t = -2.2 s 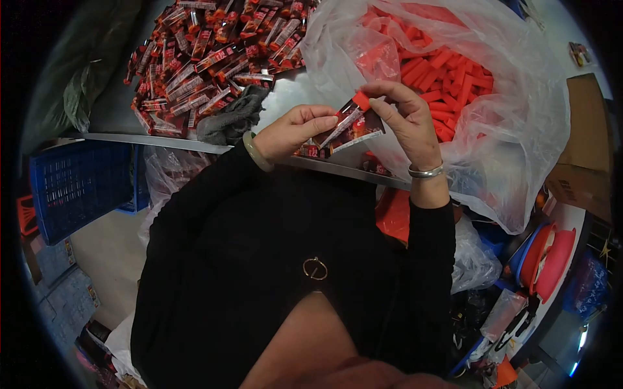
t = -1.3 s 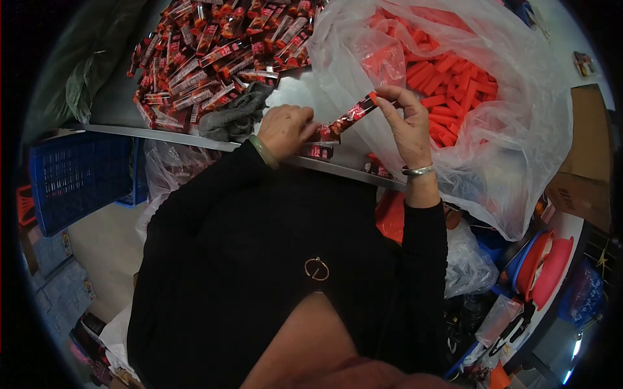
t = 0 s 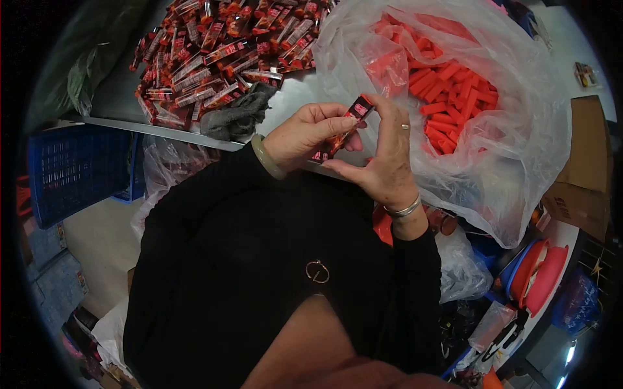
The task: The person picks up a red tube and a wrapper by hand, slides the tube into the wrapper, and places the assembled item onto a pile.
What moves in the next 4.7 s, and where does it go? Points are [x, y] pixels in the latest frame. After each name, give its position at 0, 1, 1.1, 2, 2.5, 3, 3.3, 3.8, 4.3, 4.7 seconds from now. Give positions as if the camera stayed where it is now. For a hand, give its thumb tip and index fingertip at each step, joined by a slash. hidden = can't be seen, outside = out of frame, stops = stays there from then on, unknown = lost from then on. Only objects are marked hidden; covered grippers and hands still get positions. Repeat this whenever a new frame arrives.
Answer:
red plastic tube: [347, 124] [352, 127] [352, 128] [357, 114] hidden hidden hidden hidden hidden hidden
printed red and black wrapper: [344, 129] [349, 132] [350, 133] [354, 117] hidden hidden hidden hidden hidden hidden
red plastic tube: hidden hidden hidden hidden hidden hidden hidden [419, 89] [420, 104] [388, 111]
printed red and black wrapper: hidden hidden hidden hidden [320, 136] [320, 136] [323, 136] [326, 133] [334, 130] [335, 122]
left hand: [351, 119]/[362, 125] [351, 121]/[369, 130] [350, 125]/[368, 133] [356, 115]/[364, 121] [276, 64]/[275, 43] [237, 116]/[240, 113] [304, 143]/[306, 128] [315, 142]/[315, 131] [323, 134]/[319, 129] [326, 127]/[325, 127]
right hand: [337, 157]/[366, 99] [336, 161]/[373, 98] [336, 162]/[375, 102] [344, 158]/[385, 94] [444, 112]/[455, 105] [415, 81]/[434, 78] [413, 79]/[435, 74] [417, 91]/[430, 78] [428, 102]/[434, 87] [406, 113]/[400, 103]

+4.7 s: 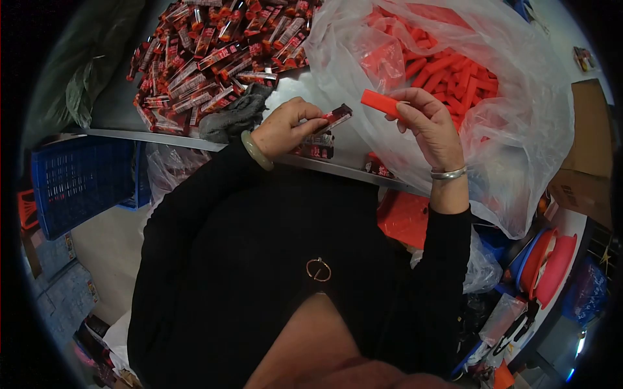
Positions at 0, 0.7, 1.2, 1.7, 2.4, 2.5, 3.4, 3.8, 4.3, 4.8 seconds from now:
red plastic tube: [384, 104] [379, 113] [359, 111] [367, 114] [360, 112] [359, 113] [342, 133] [339, 135] [341, 132] hidden
printed red and black wrapper: [331, 119] [334, 124] [334, 125] [347, 123] [338, 139] [338, 139] [340, 136] [337, 138] [340, 134] hidden
left hand: [323, 124]/[322, 124] [325, 131]/[325, 128] [339, 135]/[344, 130] [345, 131]/[349, 128] [338, 114]/[358, 133] [339, 115]/[359, 134] [337, 115]/[363, 135] [331, 114]/[364, 141] [333, 112]/[362, 140] [265, 1]/outside
right hand: [401, 104]/[396, 95] [383, 108]/[383, 104] [376, 113]/[373, 95] [376, 106]/[374, 96] [381, 103]/[380, 91] [377, 105]/[375, 95] [334, 162]/[357, 97] [327, 167]/[354, 101] [325, 161]/[357, 101] [437, 80]/[448, 80]

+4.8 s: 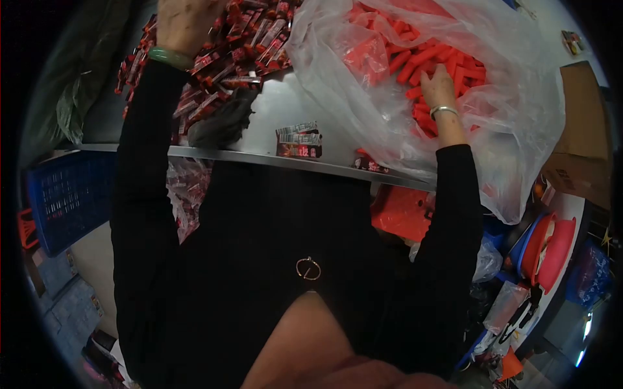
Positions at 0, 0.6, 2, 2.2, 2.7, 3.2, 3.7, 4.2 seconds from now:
red plastic tube: hidden [424, 68] [343, 93] [338, 94] [343, 101] [338, 103] [326, 111] [325, 113]
printed red and black wrapper: [297, 130] [304, 130] [312, 118] [314, 115] [316, 118] stops
printed red and black wrapper: hidden hidden [324, 128] [328, 129] [330, 135] [329, 131] [338, 131] [335, 134]
left hand: [243, 6]/outside [295, 142]/[294, 132] [308, 121]/[314, 120] [315, 122]/[325, 115] [316, 123]/[326, 120] [317, 118]/[326, 117] [322, 109]/[334, 112] [321, 115]/[332, 113]
right hand: [422, 71]/[434, 70] [416, 69]/[432, 56] [355, 90]/[354, 68] [351, 94]/[345, 73] [362, 92]/[354, 82] [351, 98]/[352, 91] [315, 144]/[343, 90] [317, 148]/[340, 90]

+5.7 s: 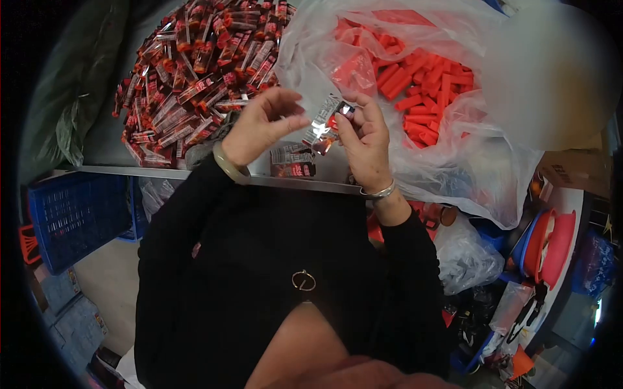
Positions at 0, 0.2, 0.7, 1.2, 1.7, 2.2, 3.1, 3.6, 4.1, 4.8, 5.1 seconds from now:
printed red and black wrapper: [324, 124] [321, 120] [310, 129] [313, 134] [314, 140] [306, 144] [306, 143] [309, 151] [310, 152] [263, 47] hidden
red plastic tube: hidden hidden hidden [402, 96] [356, 127] [344, 136] [332, 136] [314, 143] [311, 149] [265, 46] hidden
left hand: [304, 117]/[302, 105] [311, 127]/[312, 125] [295, 133]/[298, 137] [297, 139]/[299, 136] [298, 142]/[302, 139] [309, 149]/[318, 143] [312, 150]/[316, 136] [313, 137]/[326, 140] [308, 133]/[327, 138] [261, 51]/[263, 39] [253, 44]/[253, 27]
right hand: [339, 119]/[343, 100] [336, 119]/[338, 103] [415, 108]/[408, 97] [391, 97]/[400, 82] [358, 126]/[352, 119] [347, 143]/[347, 122] [346, 131]/[341, 115] [319, 163]/[327, 125] [307, 177]/[324, 120] [406, 98]/[419, 86] [406, 84]/[413, 83]

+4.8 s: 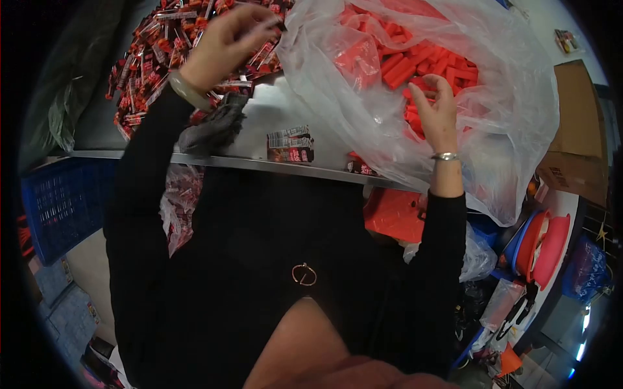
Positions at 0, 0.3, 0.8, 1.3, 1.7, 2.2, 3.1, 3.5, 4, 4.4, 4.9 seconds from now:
red plastic tube: hidden hidden hidden [398, 80] [395, 88] [351, 104] [342, 110] [328, 118] [325, 122] [323, 128] [312, 107]
printed red and black wrapper: [288, 137] [288, 137] [288, 137] [298, 134] [299, 135] [304, 133] [303, 131] [315, 128] [312, 130] [310, 134] [302, 108]
left hand: [265, 29]/[267, 18] [257, 23]/[258, 5] [290, 147]/[288, 132] [289, 144]/[287, 138] [289, 136]/[287, 133] [298, 133]/[303, 127] [298, 128]/[303, 123] [316, 130]/[326, 127] [315, 124]/[330, 127] [317, 132]/[329, 130] [308, 114]/[315, 108]
right hand: [411, 87]/[425, 77] [410, 74]/[417, 74] [401, 70]/[412, 69] [407, 78]/[411, 69] [406, 90]/[409, 77] [382, 80]/[373, 73] [360, 97]/[362, 88] [337, 108]/[340, 101] [314, 155]/[343, 94] unknown

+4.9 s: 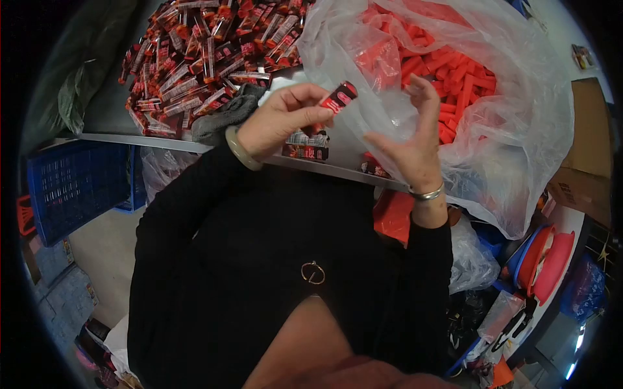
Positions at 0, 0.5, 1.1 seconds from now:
left hand: [328, 111]/[335, 105] [234, 41]/[228, 21] [301, 148]/[302, 134]
right hand: [369, 130]/[415, 81] [418, 72]/[421, 79] [410, 76]/[419, 73]

